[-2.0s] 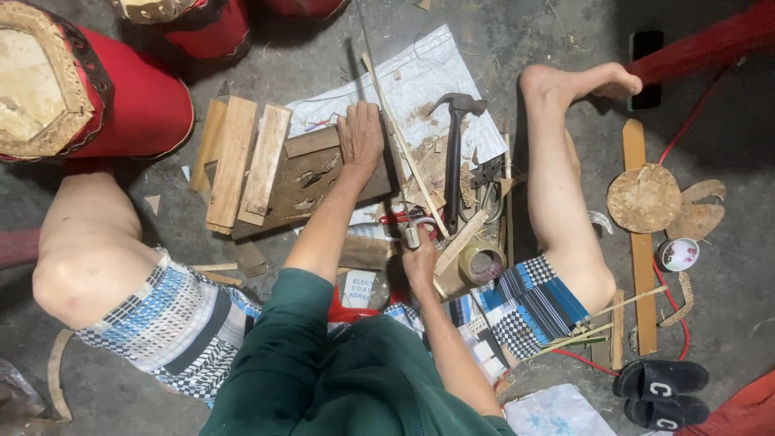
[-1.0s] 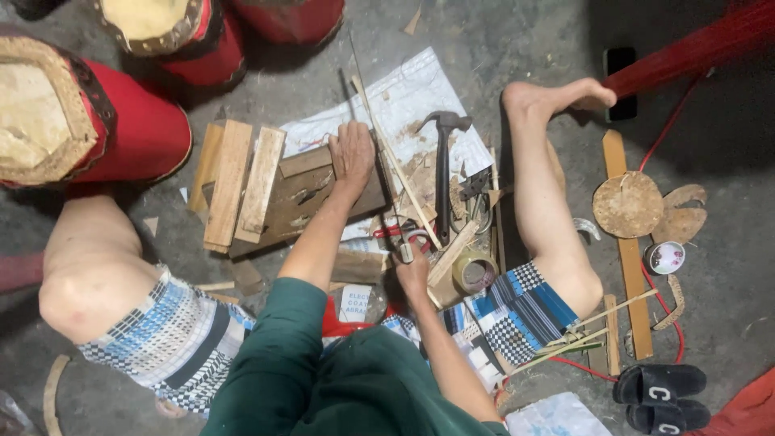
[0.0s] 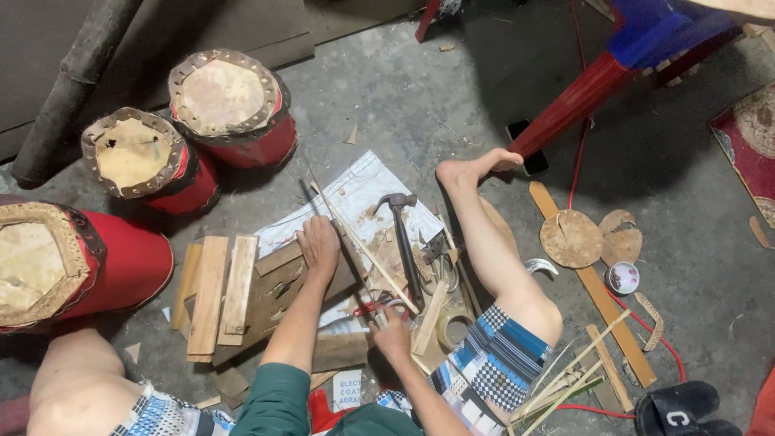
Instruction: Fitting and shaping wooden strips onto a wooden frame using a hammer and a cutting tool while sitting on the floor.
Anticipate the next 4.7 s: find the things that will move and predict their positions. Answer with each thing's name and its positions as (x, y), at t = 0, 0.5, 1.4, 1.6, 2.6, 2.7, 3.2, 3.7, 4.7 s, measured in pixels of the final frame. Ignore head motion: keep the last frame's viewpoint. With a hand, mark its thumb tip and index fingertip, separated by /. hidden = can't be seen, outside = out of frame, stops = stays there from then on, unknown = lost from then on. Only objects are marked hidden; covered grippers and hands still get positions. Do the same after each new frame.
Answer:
right hand: (371, 325)/(379, 306) (373, 321)/(376, 303) (365, 310)/(368, 299) (373, 323)/(376, 311) (366, 312)/(370, 301) (365, 314)/(369, 301) (365, 317)/(368, 303) (371, 327)/(375, 316) (364, 320)/(368, 307)

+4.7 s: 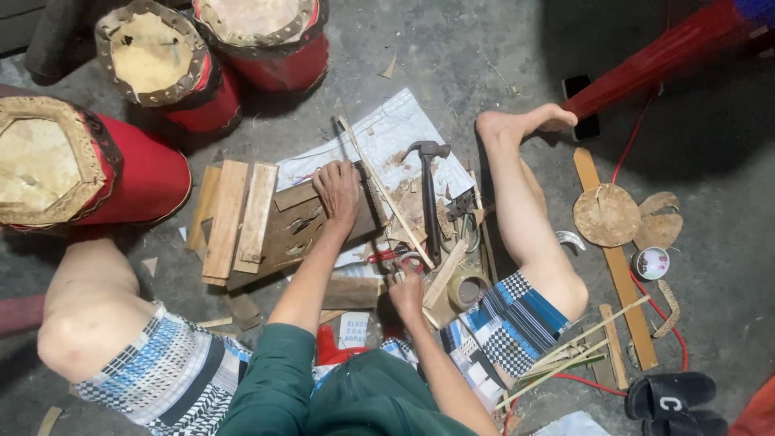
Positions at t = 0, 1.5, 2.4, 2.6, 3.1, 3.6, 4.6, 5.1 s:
hacksaw: (368, 196) (368, 187) (374, 195) (372, 195) (371, 196) (377, 196) (374, 188) (372, 181)

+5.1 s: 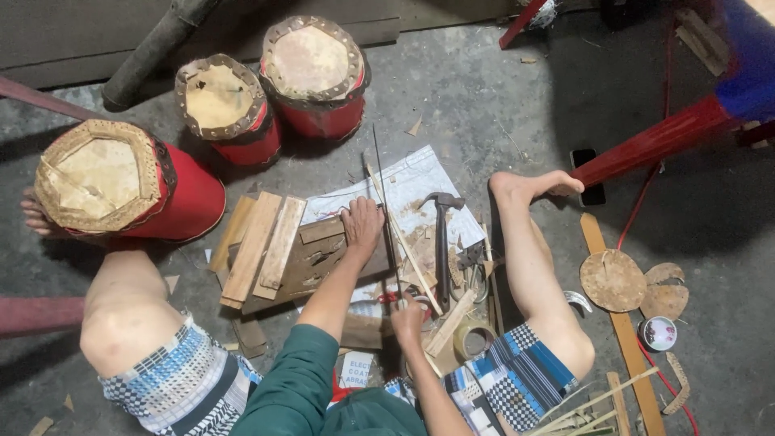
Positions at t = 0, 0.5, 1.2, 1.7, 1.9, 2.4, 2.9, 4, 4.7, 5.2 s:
right hand: (394, 307)/(404, 294) (396, 318)/(402, 310) (389, 304)/(394, 297) (397, 319)/(403, 312) (393, 305)/(400, 300) (392, 306)/(398, 300) (394, 320)/(401, 313) (390, 303)/(395, 296) (394, 318)/(401, 311) (387, 305)/(394, 296)

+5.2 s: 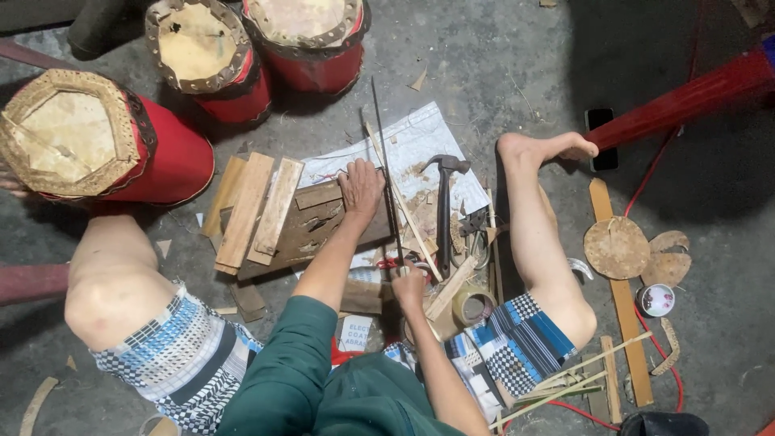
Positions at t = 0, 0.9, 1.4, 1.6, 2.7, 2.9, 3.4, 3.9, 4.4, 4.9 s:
hacksaw: (389, 179) (390, 198) (397, 198) (398, 195) (400, 196) (398, 199) (397, 206) (396, 203) (395, 188) (395, 181)
left hand: (381, 171)/(372, 171) (378, 168)/(370, 171) (344, 196)/(334, 180) (329, 212)/(315, 194) (388, 187)/(389, 176) (388, 186)/(387, 178) (375, 170)/(373, 181) stops
right hand: (390, 272)/(397, 263) (396, 292)/(401, 283) (398, 294)/(403, 285) (403, 291)/(409, 281) (404, 293)/(411, 286) (403, 294)/(408, 287) (405, 295)/(411, 285) (404, 293)/(408, 281) (404, 280)/(410, 271) (398, 272)/(405, 264)

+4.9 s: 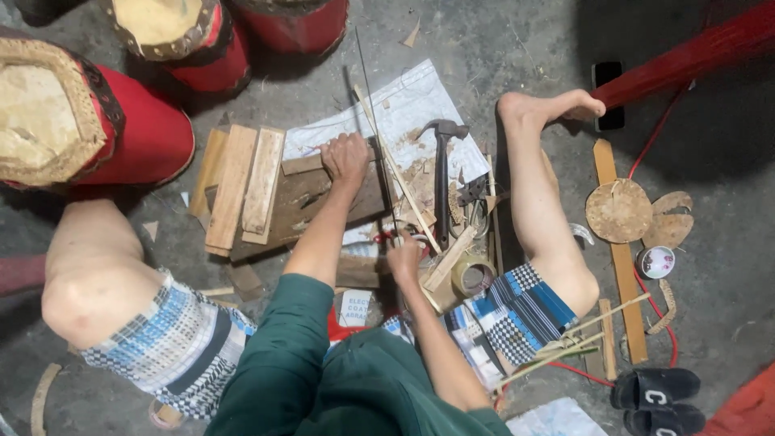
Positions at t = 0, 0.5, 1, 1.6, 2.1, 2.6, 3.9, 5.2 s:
hacksaw: (379, 143) (381, 162) (384, 165) (380, 142) (383, 170) (386, 167) (387, 159) (385, 154)
left hand: (359, 135)/(357, 145) (358, 137)/(357, 146) (360, 136)/(359, 147) (360, 138)/(359, 147) (359, 137)/(358, 147) (360, 137)/(359, 148) (368, 174)/(361, 148) (358, 141)/(358, 154)
right hand: (386, 242)/(393, 232) (387, 261)/(393, 250) (390, 267)/(396, 257) (385, 241)/(391, 234) (389, 268)/(395, 260) (387, 268)/(394, 257) (395, 262)/(401, 253) (396, 256)/(400, 244)

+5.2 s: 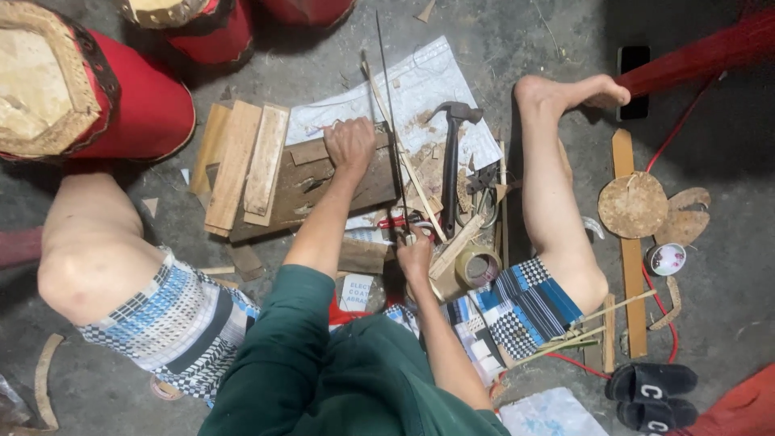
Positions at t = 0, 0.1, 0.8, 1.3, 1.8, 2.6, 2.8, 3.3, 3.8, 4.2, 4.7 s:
hacksaw: (392, 133) (392, 134) (401, 141) (393, 144) (393, 128) (386, 134) (387, 151) (389, 146) (389, 133) stops

